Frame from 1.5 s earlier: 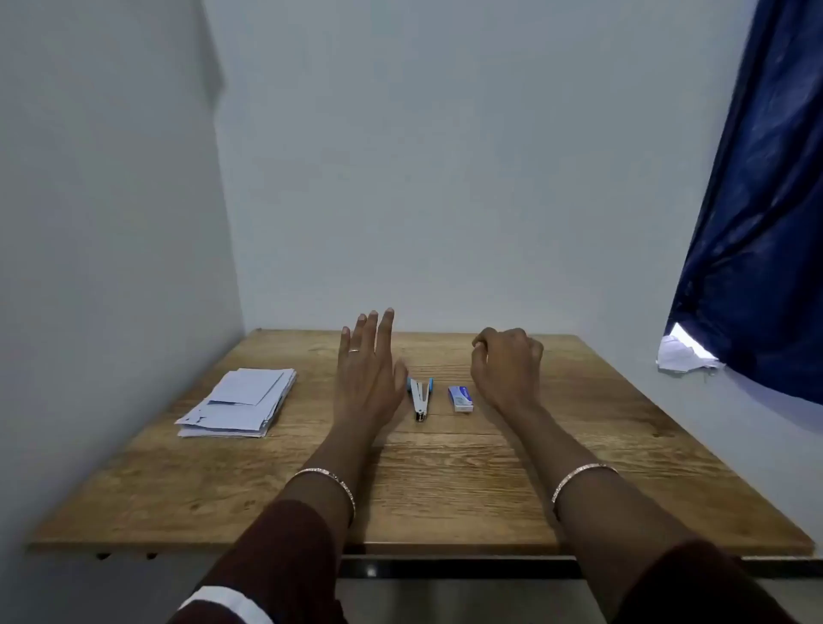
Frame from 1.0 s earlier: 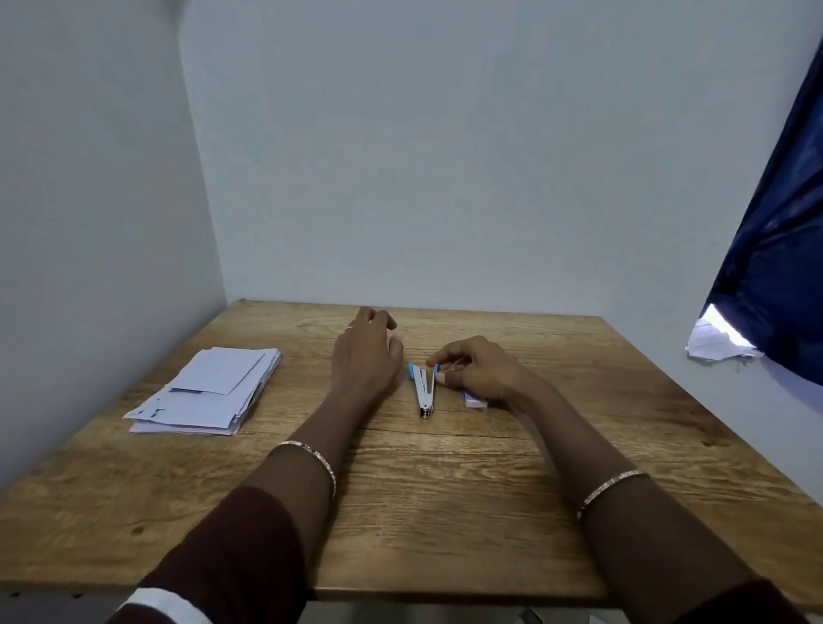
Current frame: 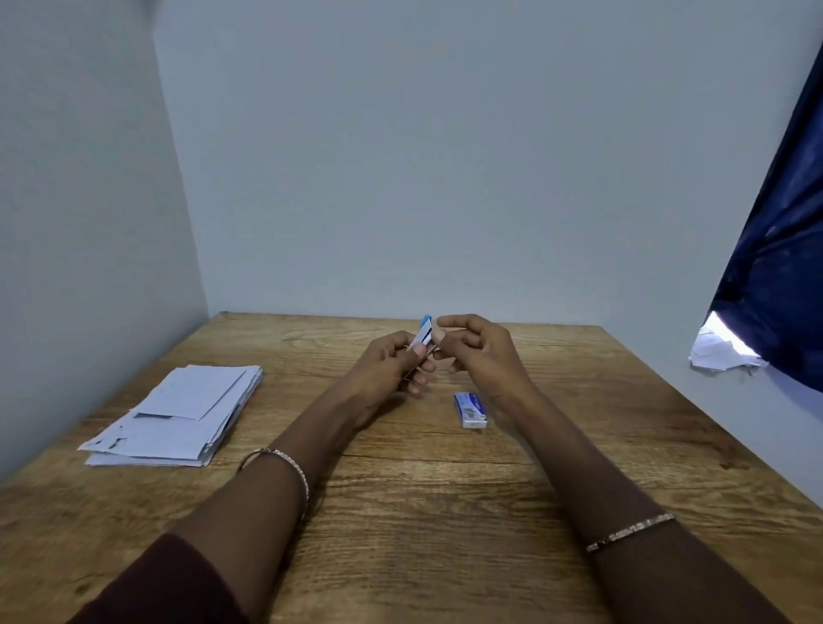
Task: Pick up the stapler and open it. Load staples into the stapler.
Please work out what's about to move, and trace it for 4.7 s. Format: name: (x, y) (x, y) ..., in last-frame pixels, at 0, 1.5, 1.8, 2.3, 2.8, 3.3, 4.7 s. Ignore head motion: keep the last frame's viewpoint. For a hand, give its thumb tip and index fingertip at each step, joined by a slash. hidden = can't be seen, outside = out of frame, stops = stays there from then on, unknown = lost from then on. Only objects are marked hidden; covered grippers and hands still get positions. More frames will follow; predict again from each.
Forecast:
blue and silver stapler: (420, 342) (436, 338) (422, 339) (433, 351) (432, 370) (406, 382) (402, 379)
left hand: (424, 345)/(433, 352) (438, 336)/(445, 351) (415, 324)/(428, 341) (394, 305)/(421, 329) (432, 336)/(465, 367) (418, 343)/(433, 365) (411, 340)/(424, 363)
right hand: (434, 333)/(436, 327) (449, 335)/(447, 338) (442, 333)/(441, 335) (472, 340)/(476, 324) (468, 327)/(470, 309) (435, 350)/(426, 314) (432, 331)/(428, 331)

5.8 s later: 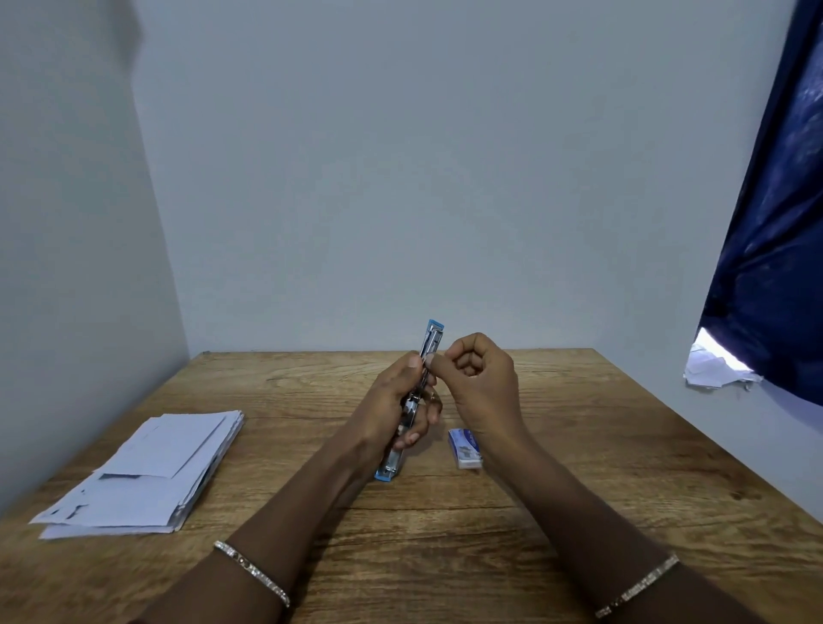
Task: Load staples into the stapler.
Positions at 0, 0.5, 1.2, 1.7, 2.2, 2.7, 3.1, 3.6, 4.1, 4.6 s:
blue and silver stapler: (410, 401) (414, 406) (408, 414) (401, 422) (399, 427) stops
left hand: (418, 353)/(432, 382) (421, 358)/(448, 379) (419, 371)/(431, 406) (416, 384)/(425, 409) (415, 390)/(422, 413) (413, 395)/(421, 414) (416, 395)/(422, 414) stops
right hand: (429, 358)/(444, 359) (435, 359)/(449, 341) (431, 362)/(438, 352) (435, 376)/(434, 361) (432, 383)/(433, 370) (441, 381)/(431, 374) (444, 379)/(436, 376) (447, 370)/(443, 373) (442, 371)/(437, 372) (452, 368)/(446, 373)

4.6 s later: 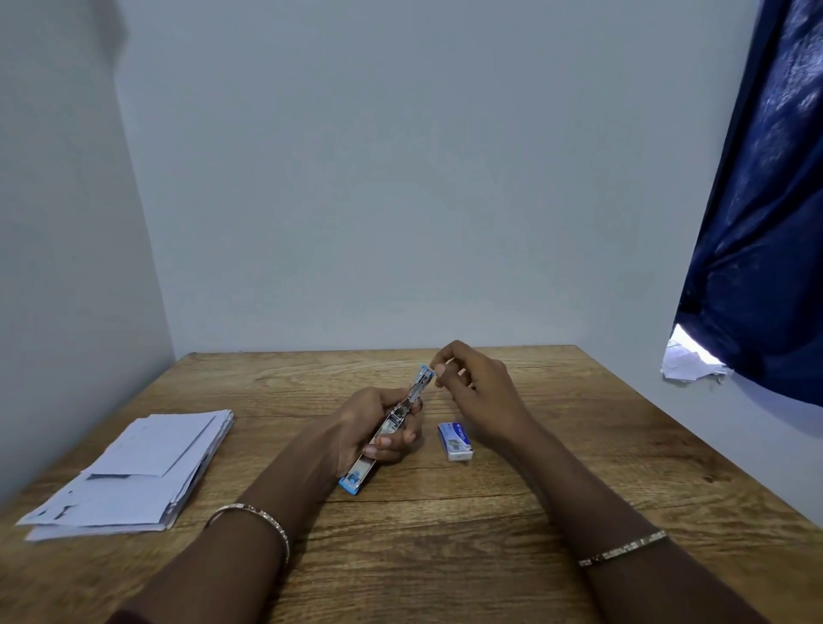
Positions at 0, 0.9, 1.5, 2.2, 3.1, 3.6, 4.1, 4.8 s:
blue and silver stapler: (391, 425) (401, 429) (398, 425) (403, 396) (404, 395) (410, 403) (401, 403) (392, 404)
left hand: (407, 395)/(413, 413) (425, 391)/(421, 433) (414, 388)/(421, 425) (408, 351)/(425, 374) (411, 350)/(437, 363) (421, 359)/(448, 357) (407, 360)/(435, 361) (401, 358)/(417, 383)
right hand: (440, 363)/(434, 369) (445, 373)/(444, 375) (433, 378)/(436, 370) (418, 351)/(430, 331) (420, 349)/(437, 342) (428, 354)/(437, 340) (401, 363)/(424, 336) (433, 349)/(424, 341)

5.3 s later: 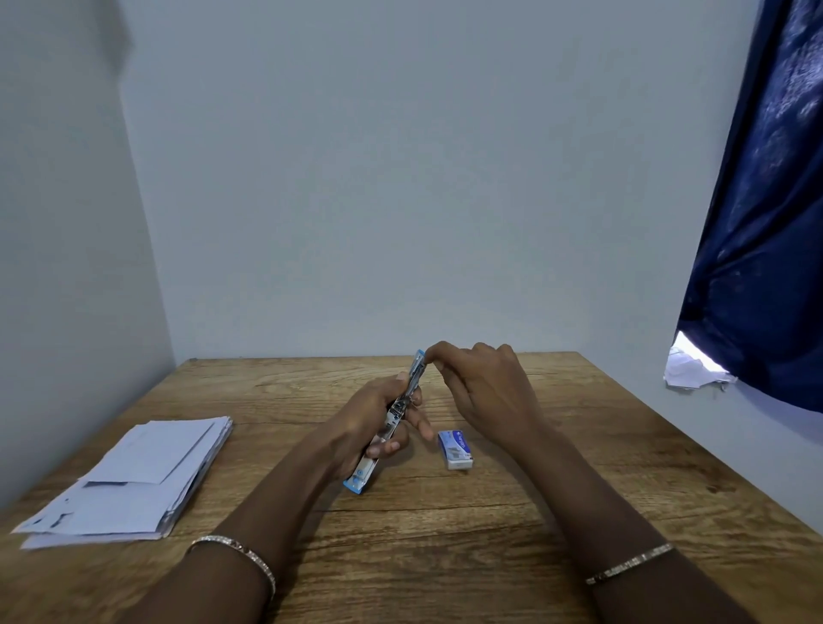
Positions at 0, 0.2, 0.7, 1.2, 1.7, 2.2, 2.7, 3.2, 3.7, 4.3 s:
left hand: (403, 373)/(415, 403) (403, 381)/(414, 407) (401, 383)/(411, 412) (400, 382)/(412, 409) (400, 390)/(411, 416) (404, 384)/(422, 414) (407, 373)/(428, 395) (401, 384)/(427, 415) (392, 385)/(416, 402) (397, 395)/(409, 400)
right hand: (439, 359)/(429, 357) (440, 365)/(427, 362) (441, 366)/(423, 366) (443, 366)/(427, 363) (434, 370)/(421, 373) (414, 383)/(415, 381) (414, 384)/(421, 382) (411, 391)/(416, 391) (445, 377)/(450, 383) (464, 403)/(463, 404)

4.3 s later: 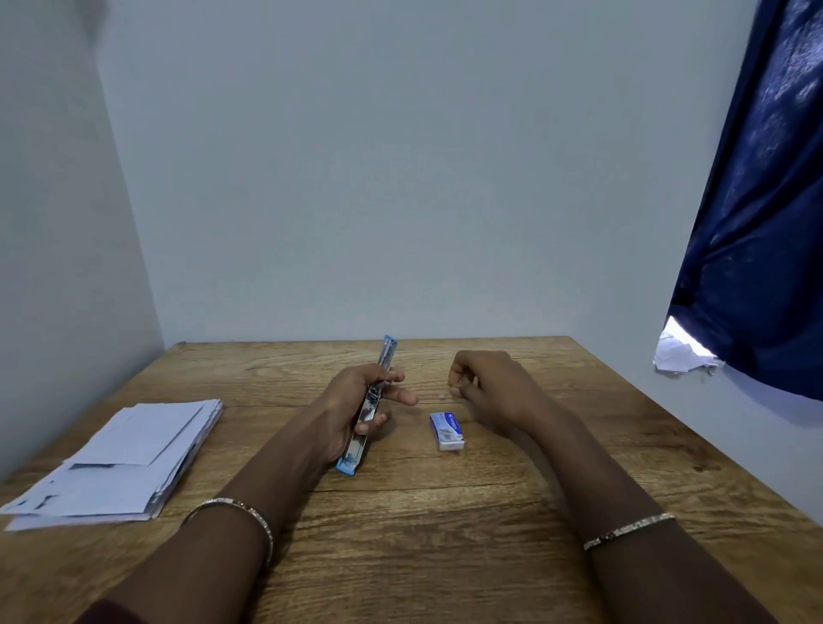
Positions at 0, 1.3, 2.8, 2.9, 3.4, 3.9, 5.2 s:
blue and silver stapler: (368, 404) (362, 397) (355, 388) (355, 388) (356, 389) stops
small blue staple box: (446, 431) (405, 365) (396, 352) (396, 352) (398, 353) (399, 356) (396, 363)
left hand: (390, 377)/(401, 382) (401, 367)/(397, 364) (385, 351)/(385, 349) (385, 351)/(385, 348) (387, 355)/(388, 351) (388, 356)/(389, 354) (383, 361)/(381, 362)
right hand: (457, 385)/(455, 386) (410, 382)/(410, 347) (429, 363)/(418, 358) (429, 364)/(418, 358) (421, 372)/(414, 363) (420, 372)/(416, 369) (418, 377)/(417, 383)

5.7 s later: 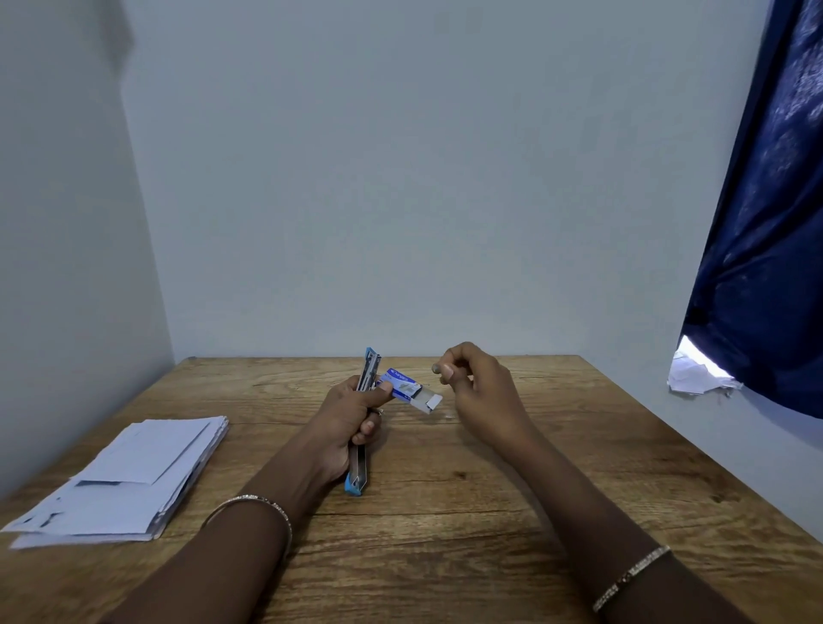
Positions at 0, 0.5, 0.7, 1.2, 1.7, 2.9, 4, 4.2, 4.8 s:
blue and silver stapler: (361, 419) (361, 419) (360, 418) (357, 413) (367, 418) (368, 422) (383, 436) (387, 440) (392, 443)
small blue staple box: (406, 389) (404, 387) (402, 384) (397, 376) (411, 383) (445, 432) stops
short strip of staples: (437, 369) (434, 372) (431, 375) hidden hidden hidden (423, 377) (427, 372) (406, 388)
left hand: (392, 386)/(386, 391) (389, 386)/(386, 380) (385, 384)/(390, 369) (382, 379)/(384, 363) (401, 385)/(405, 368) (381, 365)/(402, 389) (398, 376)/(419, 398) (404, 379)/(419, 402) (402, 384)/(430, 392)
right hand: (447, 366)/(442, 372) (437, 378)/(437, 377) (427, 376)/(441, 380) (427, 401)/(429, 384) (424, 405)/(430, 393) (451, 420)/(443, 414) (423, 383)/(429, 377) (424, 379)/(432, 371) (406, 401)/(409, 384)

